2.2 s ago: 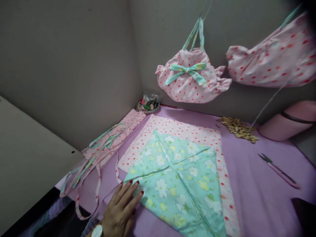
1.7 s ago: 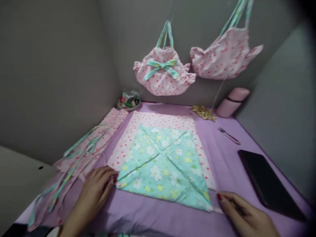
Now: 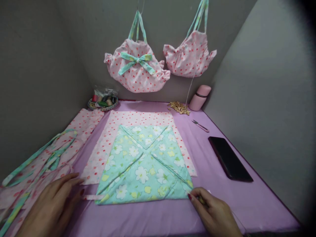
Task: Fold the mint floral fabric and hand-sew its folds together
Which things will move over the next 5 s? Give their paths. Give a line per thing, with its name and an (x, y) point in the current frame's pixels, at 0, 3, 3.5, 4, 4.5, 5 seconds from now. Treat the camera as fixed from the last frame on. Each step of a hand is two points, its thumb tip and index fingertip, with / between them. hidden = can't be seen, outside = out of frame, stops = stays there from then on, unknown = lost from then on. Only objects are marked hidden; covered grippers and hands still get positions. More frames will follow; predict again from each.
mint floral fabric: (146, 161) (148, 162) (150, 163) (153, 164) (147, 144) (145, 145)
pink dotted fabric strap: (92, 197) hidden (85, 199) stops
left hand: (83, 194)/(86, 182) (117, 196)/(117, 183) (156, 172)/(158, 162) (154, 150)/(152, 155) (157, 149)/(160, 155) (156, 152)/(161, 150)

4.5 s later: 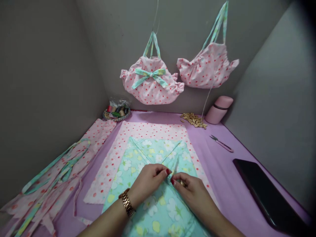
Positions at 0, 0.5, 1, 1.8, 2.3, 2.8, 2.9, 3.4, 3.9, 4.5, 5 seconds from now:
mint floral fabric: (157, 162) (155, 162) (158, 160) (157, 182) (156, 187) (156, 182) (156, 184) (156, 186) (157, 183) (156, 182) (158, 183)
pink dotted fabric strap: (86, 221) (86, 221) (86, 221) (86, 221) (86, 221) (93, 232) (92, 234) (89, 234) stops
left hand: (168, 171)/(171, 178) (167, 174)/(173, 172) (164, 169)/(169, 165) (184, 222)/(193, 215) outside/(193, 236) (91, 224)/(97, 208) (95, 223)/(102, 211) outside (165, 236)/(168, 235) (157, 225)/(166, 223) (112, 235)/(129, 220)
right hand: (173, 179)/(171, 184) (172, 178)/(168, 182) (182, 174)/(177, 172) (198, 179)/(193, 178) outside outside outside outside/(201, 233) outside/(186, 229) outside/(187, 229) outside/(208, 226)

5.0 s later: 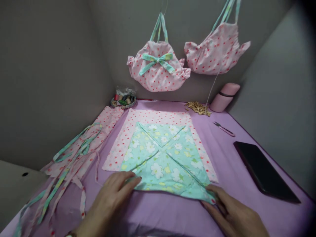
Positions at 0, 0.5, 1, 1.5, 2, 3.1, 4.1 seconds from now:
pink dotted fabric strap: (97, 176) (117, 189) (118, 189) (118, 187) (118, 188) (111, 188) (110, 187)
left hand: (128, 190)/(141, 180) (122, 189)/(122, 186) (124, 190)/(123, 188) (125, 185)/(121, 188) (124, 189)/(122, 190) (118, 192)/(118, 178) (181, 209)/(183, 172)
right hand: (207, 202)/(206, 189) (214, 205)/(216, 200) (210, 201)/(210, 205) (211, 197)/(215, 209) (210, 201)/(213, 210) (222, 202)/(224, 206) (203, 195)/(197, 196)

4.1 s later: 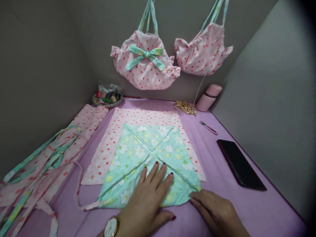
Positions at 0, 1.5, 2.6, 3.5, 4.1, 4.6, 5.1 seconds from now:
left hand: (174, 217)/(176, 177) (158, 211)/(157, 202) (147, 199)/(151, 200) (147, 201)/(151, 199) (136, 201)/(148, 198) (198, 201)/(199, 201) (200, 195)/(186, 182)
right hand: (195, 199)/(188, 199) (174, 215)/(166, 201) (167, 202)/(165, 195) (169, 199)/(166, 196) (201, 199)/(191, 193) (206, 200)/(198, 194) (228, 199)/(219, 192)

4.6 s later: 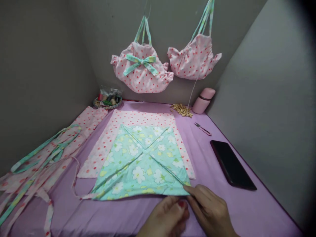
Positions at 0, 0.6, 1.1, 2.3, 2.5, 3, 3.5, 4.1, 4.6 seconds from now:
left hand: (183, 194)/(185, 196) (187, 190)/(176, 180) (187, 190)/(177, 181) (191, 188)/(185, 188) (192, 187)/(185, 188) (192, 187)/(186, 190) (193, 187)/(188, 192) (192, 189)/(189, 194) (192, 187)/(191, 193)
right hand: (191, 195)/(184, 189) (212, 194)/(205, 187) (205, 191)/(202, 198) (206, 195)/(197, 198) (206, 197)/(195, 199) (205, 196)/(197, 204) (202, 197)/(198, 208) (198, 195)/(194, 207) (193, 192)/(187, 199)

